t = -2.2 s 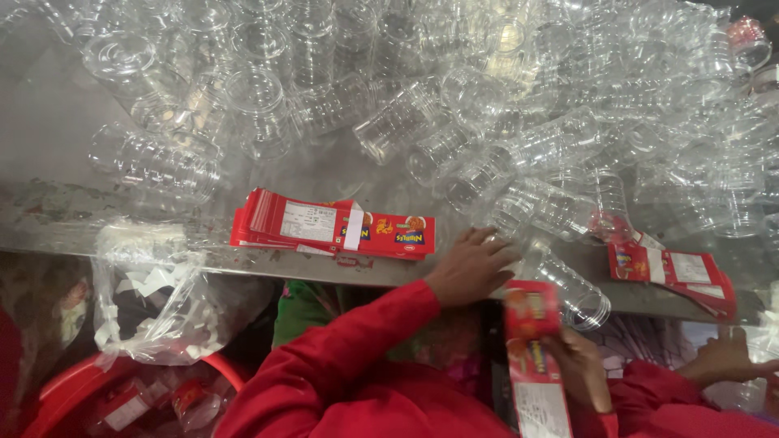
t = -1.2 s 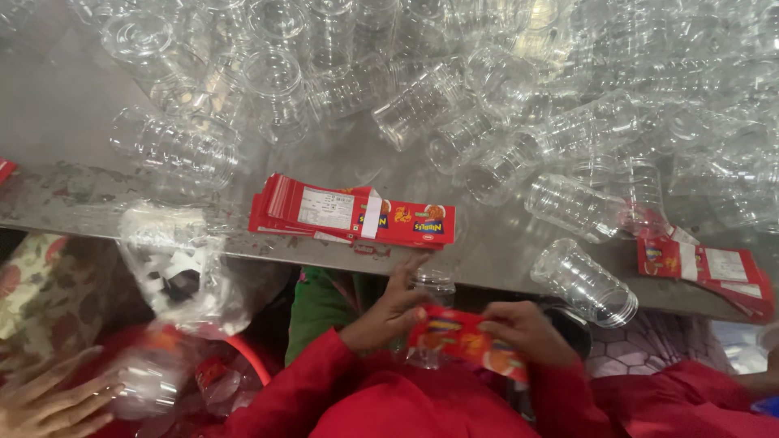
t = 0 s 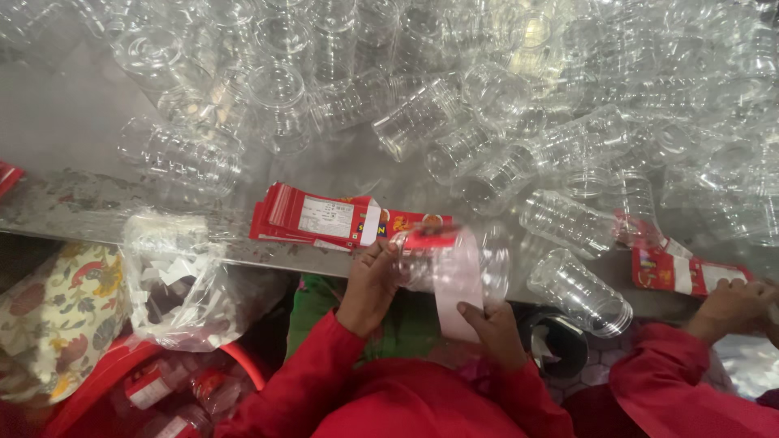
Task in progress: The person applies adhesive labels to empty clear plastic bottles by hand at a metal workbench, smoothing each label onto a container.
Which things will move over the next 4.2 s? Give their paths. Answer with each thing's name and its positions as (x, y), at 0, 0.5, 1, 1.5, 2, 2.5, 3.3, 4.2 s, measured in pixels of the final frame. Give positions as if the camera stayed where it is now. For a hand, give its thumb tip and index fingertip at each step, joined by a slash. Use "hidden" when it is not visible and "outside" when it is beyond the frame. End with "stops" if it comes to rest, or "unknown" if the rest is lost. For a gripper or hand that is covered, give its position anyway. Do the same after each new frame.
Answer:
clear plastic jar: (453, 259) (456, 270) (453, 280) (444, 276) (349, 289) (181, 413) hidden hidden
small bunch of red labels: (453, 277) (451, 279) (450, 294) (443, 290) (458, 299) (431, 317) (446, 331) (411, 299)
left hand: (393, 246)/(405, 251) (427, 292)/(422, 273) (427, 298)/(429, 259) (421, 292)/(422, 258) (339, 290)/(322, 287) (422, 331)/(450, 340) (443, 320)/(439, 305) (371, 259)/(369, 249)
right hand: (461, 305)/(459, 287) (471, 306)/(474, 291) (473, 297)/(482, 292) (461, 284)/(474, 279) (525, 268)/(523, 264) (486, 307)/(479, 298) (471, 302)/(474, 282) (449, 344)/(446, 343)

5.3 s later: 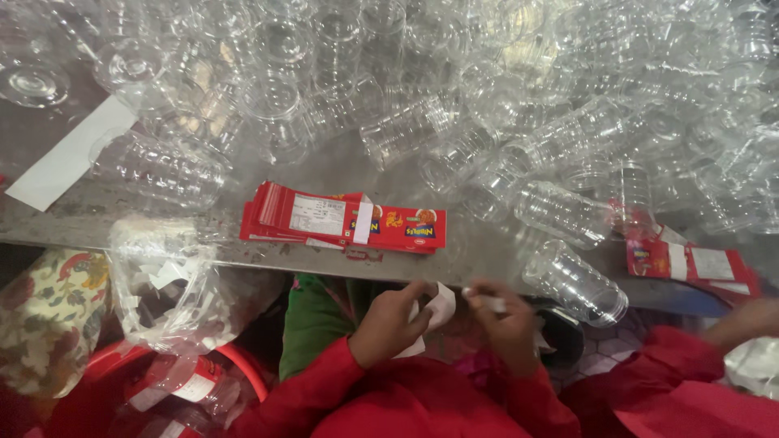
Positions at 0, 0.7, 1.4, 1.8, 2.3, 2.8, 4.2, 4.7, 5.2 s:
clear plastic jar: (405, 129) (405, 129) (405, 129) (405, 129) (405, 129) (406, 119) (416, 319) (424, 314) (427, 244)
small bunch of red labels: (432, 314) (438, 328) (437, 326) (425, 316) (524, 391) (529, 301) (429, 319) (434, 293) (434, 266)
left hand: (431, 310)/(431, 293) (431, 316)/(447, 303) (430, 312)/(445, 301) (422, 308)/(430, 289) (525, 390)/(554, 385) (452, 161)/(478, 128) (407, 297)/(411, 288) (419, 264)/(409, 271) (410, 271)/(405, 245)
right hand: (484, 294)/(482, 285) (448, 312)/(448, 298) (450, 313)/(449, 299) (533, 309)/(529, 308) (505, 318)/(502, 315) (546, 279)/(538, 277) (460, 302)/(462, 301) (442, 340)/(445, 271) (465, 307)/(459, 284)

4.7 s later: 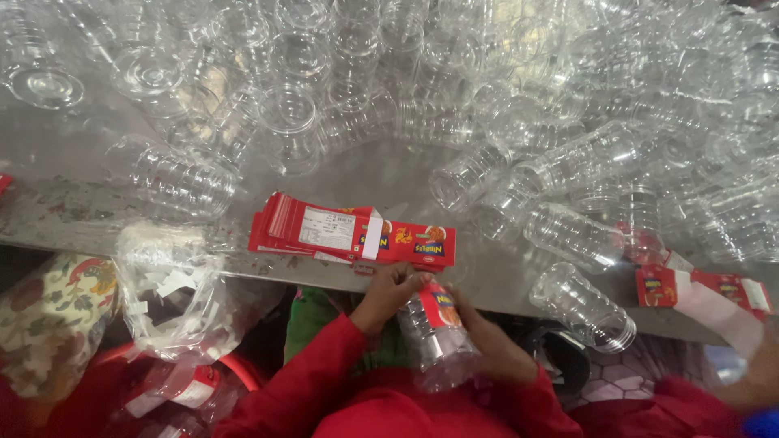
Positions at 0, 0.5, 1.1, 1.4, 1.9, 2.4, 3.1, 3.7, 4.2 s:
clear plastic jar: (436, 335) (445, 265) (460, 309) (448, 273) hidden hidden hidden hidden hidden
small bunch of red labels: (442, 310) (444, 284) (453, 323) (449, 318) (525, 286) (426, 353) (447, 332) (441, 311) (433, 298)
left hand: (428, 280)/(418, 287) (420, 288)/(417, 261) (450, 316)/(439, 290) (438, 303)/(422, 293) (292, 319)/(277, 313) (427, 345)/(421, 297) (447, 328)/(448, 313) (435, 295)/(426, 303) (416, 281)/(412, 276)
right hand: (449, 359)/(454, 289) (473, 327)/(468, 303) (478, 292)/(497, 278) (437, 351)/(430, 336) (529, 289)/(514, 284) (441, 376)/(436, 373) (466, 316)/(471, 295) (448, 329)/(442, 328) (450, 340)/(439, 321)

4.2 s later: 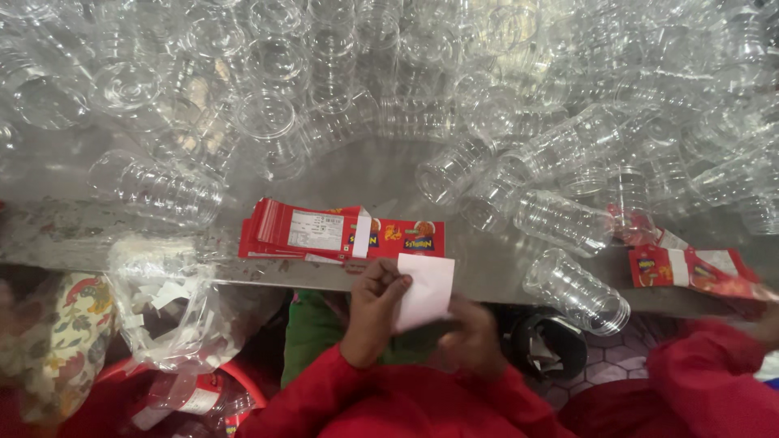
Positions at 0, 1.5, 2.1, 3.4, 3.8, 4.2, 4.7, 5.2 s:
clear plastic jar: (273, 134) (273, 134) (273, 134) (416, 340) (425, 330) (438, 312) (435, 282) (434, 307)
small bunch of red labels: (422, 293) (417, 316) (481, 360) (428, 340) (427, 327) (429, 292) (441, 288) (431, 319)
left hand: (405, 278)/(401, 273) (409, 310)/(417, 294) (464, 312)/(479, 305) (404, 320)/(395, 322) (409, 303)/(403, 280) (402, 268)/(398, 283) (413, 300)/(410, 264) (426, 302)/(419, 282)
right hand: (443, 334)/(431, 317) (547, 318)/(542, 317) (471, 360)/(455, 351) (451, 332)/(464, 330) (442, 316)/(441, 301) (444, 327)/(443, 301) (463, 314)/(456, 301) (455, 287)/(467, 285)

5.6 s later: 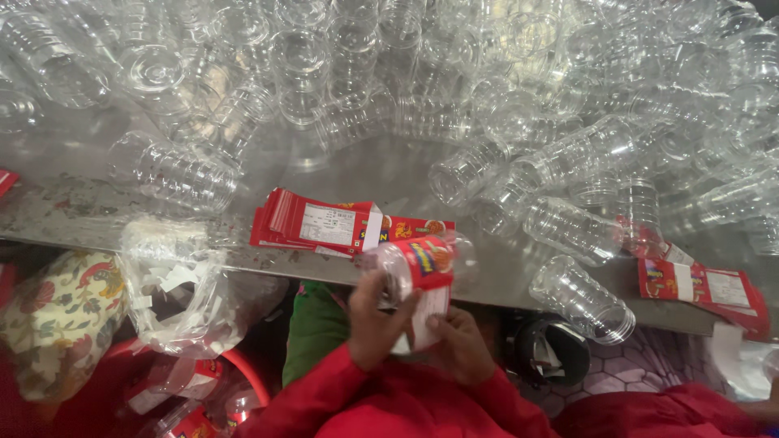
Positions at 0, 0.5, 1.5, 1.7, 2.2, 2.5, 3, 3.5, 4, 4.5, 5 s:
clear plastic jar: (420, 265) (354, 314) (205, 423) (205, 423) (205, 423) hidden hidden hidden hidden hidden hidden
small bunch of red labels: (426, 314) (484, 282) (446, 329) (441, 336) (432, 339) (429, 341) (442, 307) (439, 345) (438, 335) (444, 328) (462, 349)
left hand: (417, 290)/(399, 279) (341, 332)/(330, 320) (442, 327)/(443, 310) (436, 323)/(446, 310) (432, 325)/(444, 313) (438, 322)/(443, 309) (433, 299)/(428, 302) (424, 324)/(431, 318) (434, 318)/(445, 307) (434, 316)/(448, 303) (457, 339)/(474, 326)
right hand: (435, 320)/(421, 313) (497, 284)/(485, 279) (467, 311)/(473, 290) (452, 321)/(450, 304) (476, 305)/(468, 302) (450, 318)/(450, 307) (450, 333)/(443, 324) (472, 317)/(466, 323) (464, 310)/(462, 302) (476, 305)/(472, 302) (542, 344)/(544, 335)

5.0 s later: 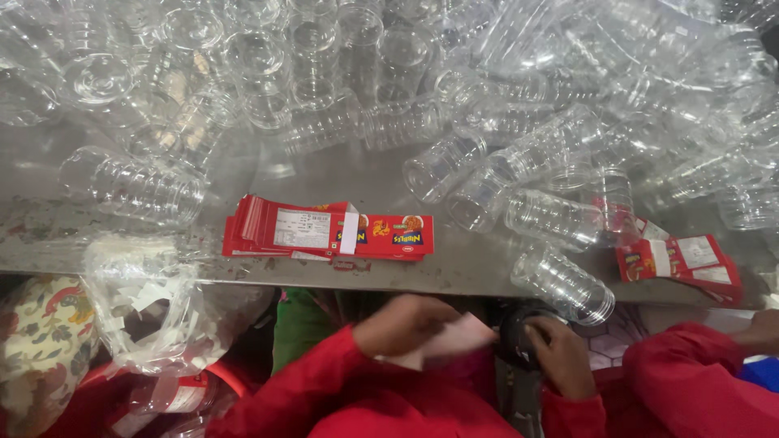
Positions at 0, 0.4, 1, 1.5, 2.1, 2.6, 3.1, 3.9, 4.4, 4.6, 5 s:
clear plastic jar: (481, 193) (481, 193) (467, 254) (406, 330) (414, 324) (425, 311) (423, 281) hidden hidden hidden hidden
small bunch of red labels: (448, 341) (531, 364) (572, 321) (487, 331) (415, 328) (411, 285) (429, 280) hidden hidden hidden hidden
left hand: (442, 332)/(458, 318) (501, 283)/(516, 269) (495, 288)/(493, 246) (417, 299)/(408, 284) (400, 307)/(398, 293) (386, 262)/(392, 275) (406, 295)/(405, 264) (292, 324)/(275, 323) (392, 259)/(390, 236) (388, 243)/(387, 232) (398, 243)/(391, 243)
right hand: (527, 329)/(528, 320) (525, 331)/(517, 317) (582, 318)/(577, 316) (506, 315)/(502, 317) (446, 304)/(448, 299) (429, 335)/(433, 289) (448, 313)/(446, 293) (459, 303)/(463, 284) (436, 327)/(435, 301) (441, 328)/(440, 306) (433, 333)/(430, 309)

